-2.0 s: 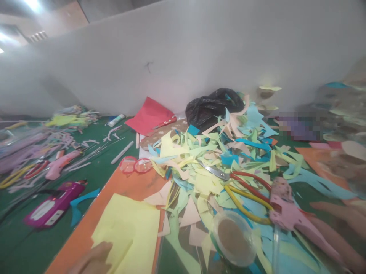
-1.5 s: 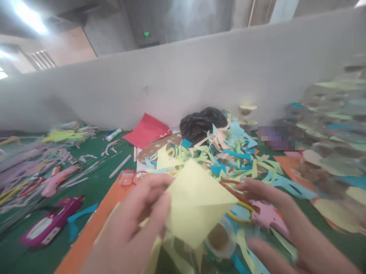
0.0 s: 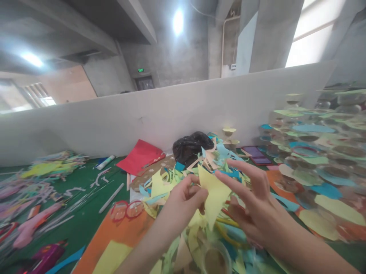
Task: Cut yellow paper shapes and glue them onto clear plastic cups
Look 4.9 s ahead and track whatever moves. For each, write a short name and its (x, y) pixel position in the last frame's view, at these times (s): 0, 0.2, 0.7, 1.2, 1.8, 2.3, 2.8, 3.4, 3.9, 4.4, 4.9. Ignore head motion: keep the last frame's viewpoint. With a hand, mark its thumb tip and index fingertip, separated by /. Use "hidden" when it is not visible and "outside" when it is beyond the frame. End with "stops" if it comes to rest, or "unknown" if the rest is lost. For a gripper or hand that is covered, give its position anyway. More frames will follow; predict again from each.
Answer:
yellow paper square: (213, 195) (212, 193) (209, 197) (215, 192) (218, 191) (220, 190) (211, 191) (216, 191) (222, 188) (221, 189) (223, 195)
left hand: (211, 185)/(208, 189) (210, 184)/(208, 189) (210, 187)/(207, 186) (215, 193)/(216, 197) (215, 191)/(220, 198) (219, 194)/(219, 205) (211, 187)/(209, 191) (213, 190)/(219, 192) (222, 200)/(218, 200) (221, 201)/(217, 212) (221, 201)/(214, 187)
right hand: (234, 194)/(213, 179) (229, 195)/(212, 191) (225, 201)/(214, 204) (222, 193)/(222, 205) (219, 188)/(220, 194) (219, 187)/(218, 188) (225, 204)/(220, 213) (219, 189)/(222, 199) (225, 185)/(224, 195) (223, 185)/(223, 187) (221, 184)/(224, 198)

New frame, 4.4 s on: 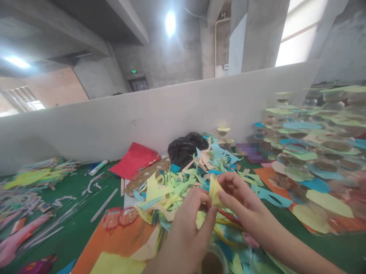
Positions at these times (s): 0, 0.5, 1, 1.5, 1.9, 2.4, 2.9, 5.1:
yellow paper square: (215, 191) (217, 197) (217, 194) (210, 190) (172, 164) (182, 171) (189, 174) (177, 164)
red and yellow scissors: (224, 218) (224, 218) (224, 218) (224, 218) (224, 218) (224, 218) (222, 218) (204, 192)
left hand: (215, 204)/(211, 215) (215, 204)/(209, 189) (216, 202)/(215, 217) (208, 196)/(206, 210) (168, 167)/(168, 178) (177, 175)/(175, 186) (185, 177)/(182, 188) (173, 170)/(175, 178)
right hand: (217, 187)/(218, 189) (215, 186)/(219, 200) (210, 197)/(213, 202) (213, 200)/(231, 216) (234, 211)/(229, 213) (252, 237)/(240, 229) (235, 223)/(235, 215) (227, 180)/(222, 194)

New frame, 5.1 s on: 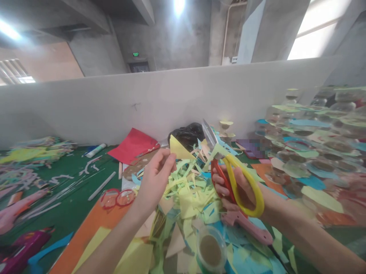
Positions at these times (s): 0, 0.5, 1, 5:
red and yellow scissors: (224, 164) (224, 175) (219, 183) (229, 171)
left hand: (174, 155)/(175, 163) (177, 156)/(175, 160) (182, 159)/(182, 163) (183, 172)/(179, 168)
right hand: (230, 168)/(221, 182) (221, 185)/(220, 190) (213, 197)/(213, 186) (216, 172)/(233, 186)

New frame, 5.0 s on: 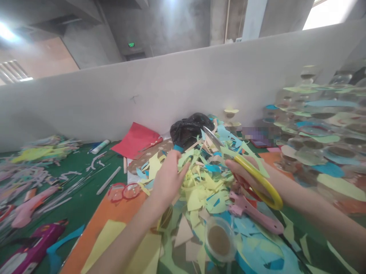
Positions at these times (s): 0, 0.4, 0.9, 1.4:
yellow paper square: hidden hidden (188, 157) (176, 150)
red and yellow scissors: (236, 161) (229, 156) (198, 166) (198, 166)
left hand: (187, 164)/(182, 160) (203, 181)/(207, 184) (177, 163)/(183, 165) (168, 154)/(171, 150)
right hand: (222, 163)/(241, 176) (215, 163)/(226, 166) (223, 179)/(222, 183) (274, 205)/(269, 195)

